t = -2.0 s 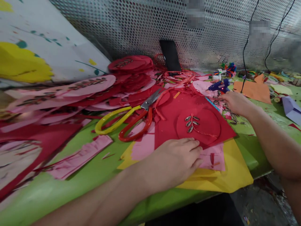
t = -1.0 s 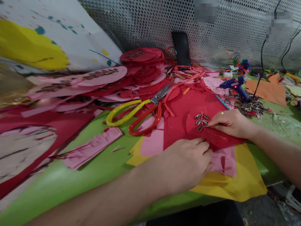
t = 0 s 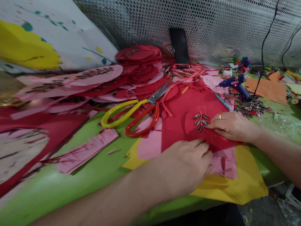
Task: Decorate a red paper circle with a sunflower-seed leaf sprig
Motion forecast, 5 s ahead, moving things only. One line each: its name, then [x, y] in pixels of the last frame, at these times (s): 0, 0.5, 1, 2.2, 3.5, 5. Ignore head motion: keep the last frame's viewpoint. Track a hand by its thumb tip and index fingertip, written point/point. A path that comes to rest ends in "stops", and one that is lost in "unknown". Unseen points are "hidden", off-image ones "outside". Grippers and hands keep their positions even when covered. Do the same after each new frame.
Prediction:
blue hot glue gun: [234, 83] [234, 83] [234, 83] [234, 83] [234, 84] [230, 118]
left hand: [207, 164]/[206, 161] [207, 164]/[206, 161] [209, 164]/[206, 160] [212, 164]/[206, 160] [210, 159]/[209, 153] [212, 167]/[211, 156]
right hand: [213, 127]/[209, 130] [215, 127]/[208, 131] [216, 128]/[207, 129] [215, 130]/[206, 133] [236, 92]/[236, 88] [228, 131]/[227, 123]

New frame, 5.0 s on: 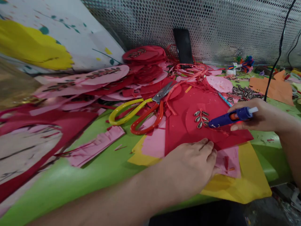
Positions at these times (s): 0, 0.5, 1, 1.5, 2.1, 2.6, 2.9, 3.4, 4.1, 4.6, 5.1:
blue hot glue gun: [233, 117] [232, 118] [231, 119] [232, 119] [232, 120] [231, 119] [232, 120] [232, 121] [231, 120] [233, 119] [241, 108]
right hand: [231, 130]/[230, 122] [229, 132]/[230, 124] [229, 133]/[228, 124] [230, 134]/[229, 124] [231, 135]/[229, 125] [229, 133]/[228, 122] [230, 134]/[229, 123] [230, 135]/[229, 125] [229, 133]/[228, 123] [230, 132]/[229, 121] [237, 122]/[238, 114]

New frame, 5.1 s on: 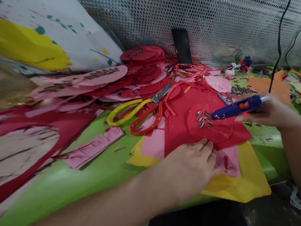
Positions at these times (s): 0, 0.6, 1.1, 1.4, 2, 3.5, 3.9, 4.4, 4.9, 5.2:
blue hot glue gun: [240, 108] [241, 80] [237, 83] [239, 84] stops
dark sunflower seed: hidden hidden hidden hidden hidden [205, 125] [204, 125] [213, 144] [212, 153] [211, 155]
left hand: [216, 167]/[214, 155] [212, 165]/[212, 156] [212, 162]/[211, 154] [212, 162]/[212, 155] [214, 161]/[214, 155] [200, 126]/[202, 131] [204, 123]/[202, 126] [207, 142]/[207, 147] [206, 154]/[204, 159] [209, 150]/[206, 155]
right hand: [236, 122]/[237, 114] [239, 87]/[242, 80] [239, 89]/[244, 77] [245, 93]/[242, 92] [242, 110]/[238, 109] [219, 120]/[217, 120] [219, 118]/[216, 120] [240, 96]/[238, 98] [252, 110]/[249, 111] [250, 113]/[248, 115]

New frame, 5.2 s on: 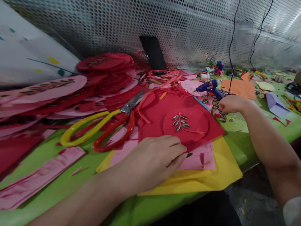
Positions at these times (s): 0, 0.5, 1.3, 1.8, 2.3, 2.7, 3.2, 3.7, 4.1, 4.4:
striped sunflower seed: hidden hidden [182, 125] [179, 130] [181, 131] [181, 131] [182, 131] [182, 132] [173, 130] [173, 130]
left hand: [184, 153]/[184, 158] [181, 141]/[182, 148] [179, 129]/[184, 130] [170, 141]/[174, 142] [170, 143]/[175, 144] [170, 144]/[176, 143] [172, 142]/[177, 142] [174, 142]/[178, 141] [169, 138]/[177, 134] [179, 148]/[187, 144]
right hand: [225, 112]/[224, 114] [216, 107]/[216, 108] [188, 125]/[189, 124] [197, 124]/[195, 125] [197, 124]/[195, 125] [197, 124]/[195, 126] [197, 124]/[195, 126] [198, 124]/[196, 126] [214, 92]/[210, 92] [215, 93]/[216, 86]

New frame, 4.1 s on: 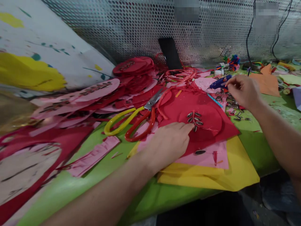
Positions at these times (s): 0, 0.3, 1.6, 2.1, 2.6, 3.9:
blue hot glue gun: [222, 82] [223, 83] [215, 97] [216, 91] [231, 74] [229, 76]
left hand: [183, 133]/[191, 130] [193, 143]/[200, 140] [203, 151]/[198, 145] [203, 150]/[204, 141] [204, 150]/[204, 141] [201, 150]/[204, 141]
right hand: [228, 88]/[224, 88] [230, 89]/[231, 81] [217, 105]/[214, 99] [213, 101]/[213, 99] [223, 88]/[224, 87] [222, 87]/[230, 85]

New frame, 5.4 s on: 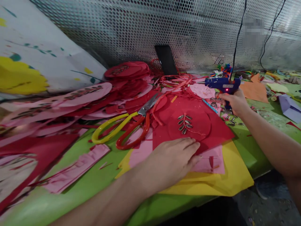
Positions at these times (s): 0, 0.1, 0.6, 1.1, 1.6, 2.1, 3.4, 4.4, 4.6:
blue hot glue gun: [223, 85] [224, 85] [224, 85] [223, 86] [222, 86] [223, 85] [222, 87] [238, 77] [230, 82]
right hand: [218, 95]/[223, 93] [218, 96]/[223, 94] [218, 95]/[223, 93] [217, 95]/[223, 92] [217, 97]/[222, 91] [217, 96]/[224, 92] [216, 97]/[217, 96] [228, 90]/[228, 88] [225, 91]/[227, 89]

